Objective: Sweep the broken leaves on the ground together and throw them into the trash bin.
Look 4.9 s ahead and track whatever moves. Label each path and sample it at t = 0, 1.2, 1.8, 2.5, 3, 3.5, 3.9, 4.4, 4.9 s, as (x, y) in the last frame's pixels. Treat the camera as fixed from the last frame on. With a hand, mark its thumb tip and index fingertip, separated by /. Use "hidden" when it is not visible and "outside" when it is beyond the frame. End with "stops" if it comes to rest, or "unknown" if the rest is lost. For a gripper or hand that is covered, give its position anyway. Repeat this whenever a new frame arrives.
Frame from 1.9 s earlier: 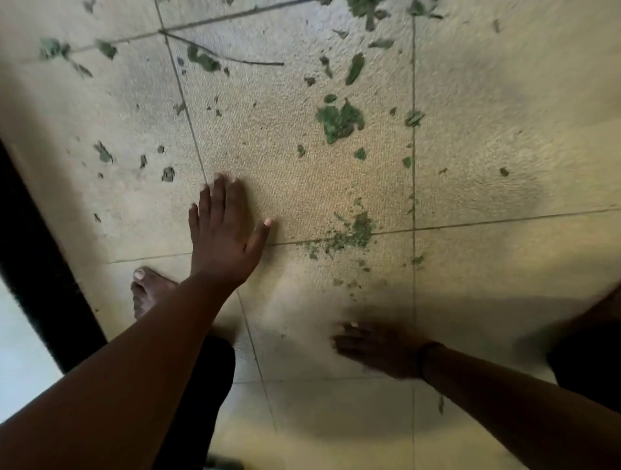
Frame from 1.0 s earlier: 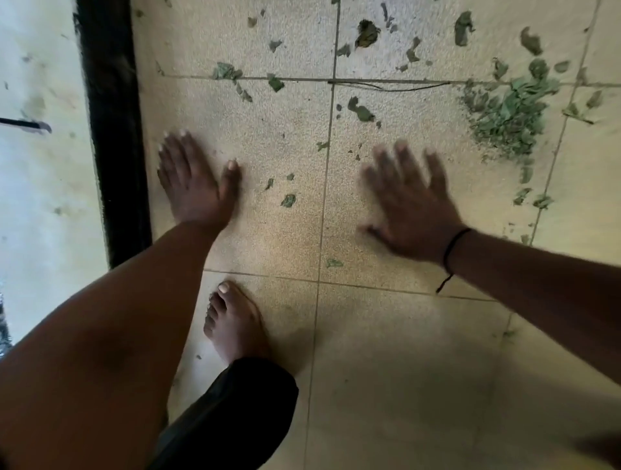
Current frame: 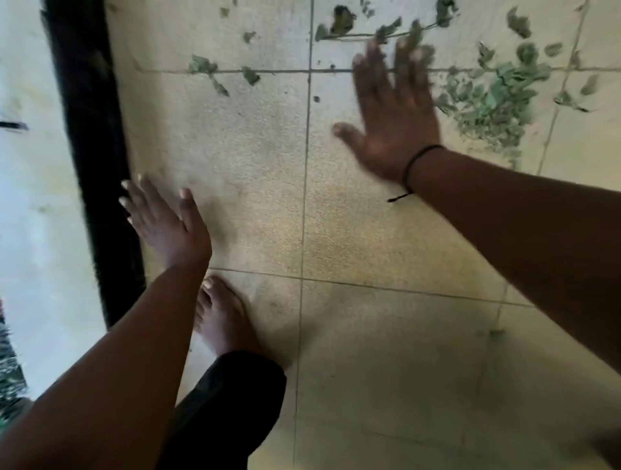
bunch of broken green leaves: (493, 105) (508, 77) (518, 64) (518, 64) (465, 45) (439, 59) stops
left hand: (179, 191)/(141, 180) (452, 190)/(354, 135) (459, 229)/(359, 134) (459, 233)/(368, 127) (453, 237)/(367, 136) (449, 237)/(369, 138) (449, 222)/(385, 143) (260, 336)/(174, 180) (366, 219)/(283, 164)
right hand: (337, 119)/(366, 50) (458, 179)/(457, 111) outside outside (498, 57)/outside (497, 104)/(581, 6) (506, 154)/(583, 90) (486, 400)/(575, 244) outside

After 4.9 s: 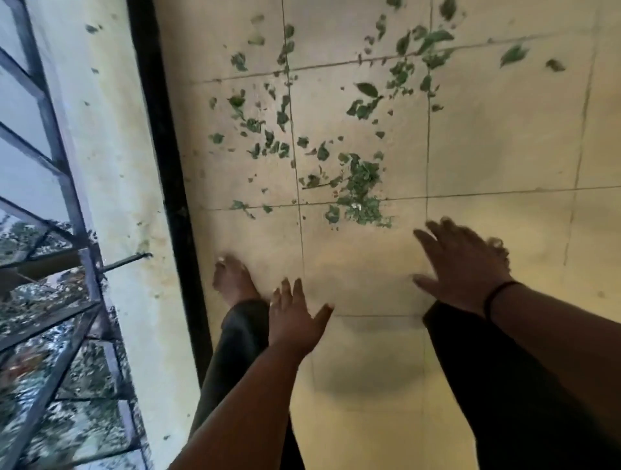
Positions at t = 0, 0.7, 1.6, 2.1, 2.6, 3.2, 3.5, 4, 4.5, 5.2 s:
bunch of broken green leaves: (361, 192) (361, 192) (367, 192) (355, 164) (330, 184) (312, 193) (318, 195) (410, 189) hidden hidden
left hand: (329, 302)/(294, 275) (252, 201)/(213, 193) (312, 228)/(281, 181) (350, 173)/(326, 123) (338, 206)/(316, 159) (332, 198)/(290, 170) (287, 183)/(279, 186) (362, 171)/(408, 178) unknown
right hand: (409, 270)/(417, 223) (333, 218)/(352, 185) (356, 253)/(388, 203) (347, 183)/(370, 126) (338, 215)/(328, 164) (305, 197)/(299, 174) (307, 194)/(305, 193) (390, 170)/(406, 187) unknown

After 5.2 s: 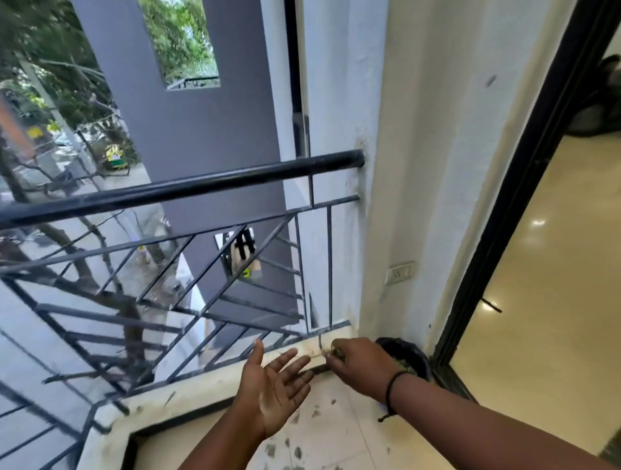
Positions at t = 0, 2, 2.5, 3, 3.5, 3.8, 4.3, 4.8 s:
left hand: (265, 337)/(302, 352) (332, 405)/(353, 414) (360, 446)/(351, 460) outside outside outside outside outside
right hand: (324, 349)/(337, 361) (411, 332)/(411, 332) (409, 358)/(410, 360) outside outside outside outside outside

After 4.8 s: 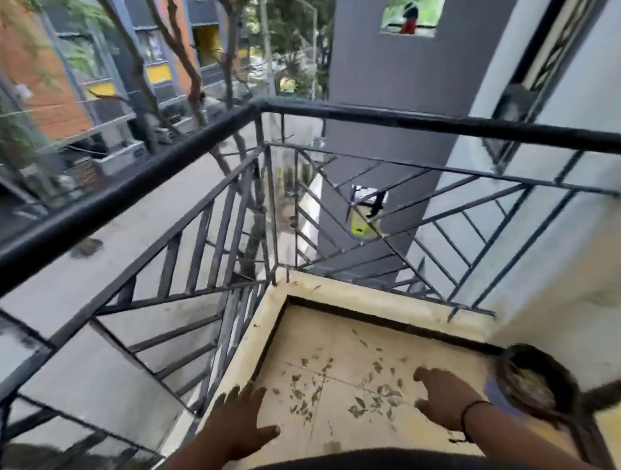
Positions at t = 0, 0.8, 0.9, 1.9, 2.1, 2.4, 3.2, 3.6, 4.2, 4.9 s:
left hand: (286, 428)/(264, 383) (300, 427)/(296, 380) (301, 425)/(297, 379) (309, 427)/(295, 381) (329, 419)/(307, 381) (360, 411)/(323, 388) (288, 416)/(272, 399) (285, 392)/(269, 378) (344, 398)/(338, 385) (262, 374)/(256, 358)
right hand: (412, 399)/(412, 375) (417, 437)/(426, 412) (414, 438)/(423, 412) (395, 425)/(397, 405) (413, 425)/(411, 407) (433, 422)/(434, 413) outside/(336, 452) outside/(310, 469) (341, 410)/(352, 398) (302, 405)/(316, 390)

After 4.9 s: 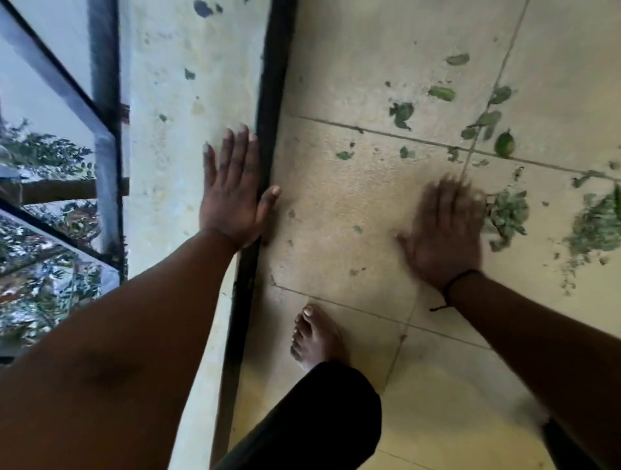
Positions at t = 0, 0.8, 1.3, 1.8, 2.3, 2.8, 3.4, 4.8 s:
bunch of broken green leaves: (558, 218) (558, 218) (558, 218) (604, 218) (582, 211) (582, 211) outside (583, 243)
left hand: (276, 180)/(246, 133) (277, 182)/(254, 131) (278, 182)/(256, 132) (278, 185)/(258, 135) (278, 182)/(258, 132) (431, 188)/(405, 129) (578, 186)/(503, 77) (555, 199)/(501, 82)
right hand: (399, 228)/(436, 187) (397, 149)/(464, 124) (384, 98)/(449, 46) (472, 176)/(550, 163) (385, 269)/(387, 229) (419, 229)/(423, 184) (524, 273)/(556, 226) outside

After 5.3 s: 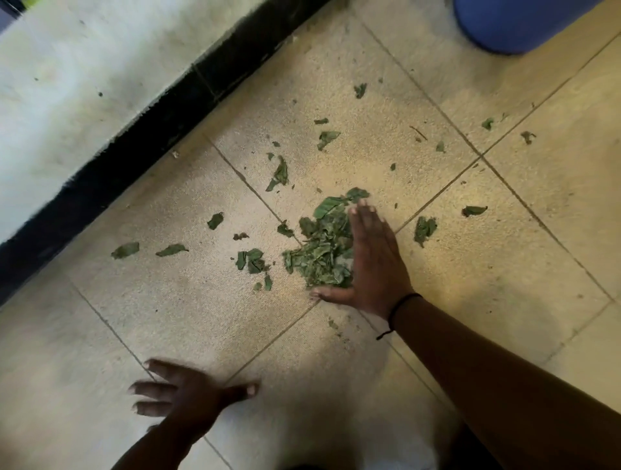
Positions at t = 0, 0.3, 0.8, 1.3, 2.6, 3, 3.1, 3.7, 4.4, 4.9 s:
bunch of broken green leaves: (325, 247) (322, 245) (323, 246) (330, 254) (291, 271) (276, 255) (283, 239) (450, 142) outside outside

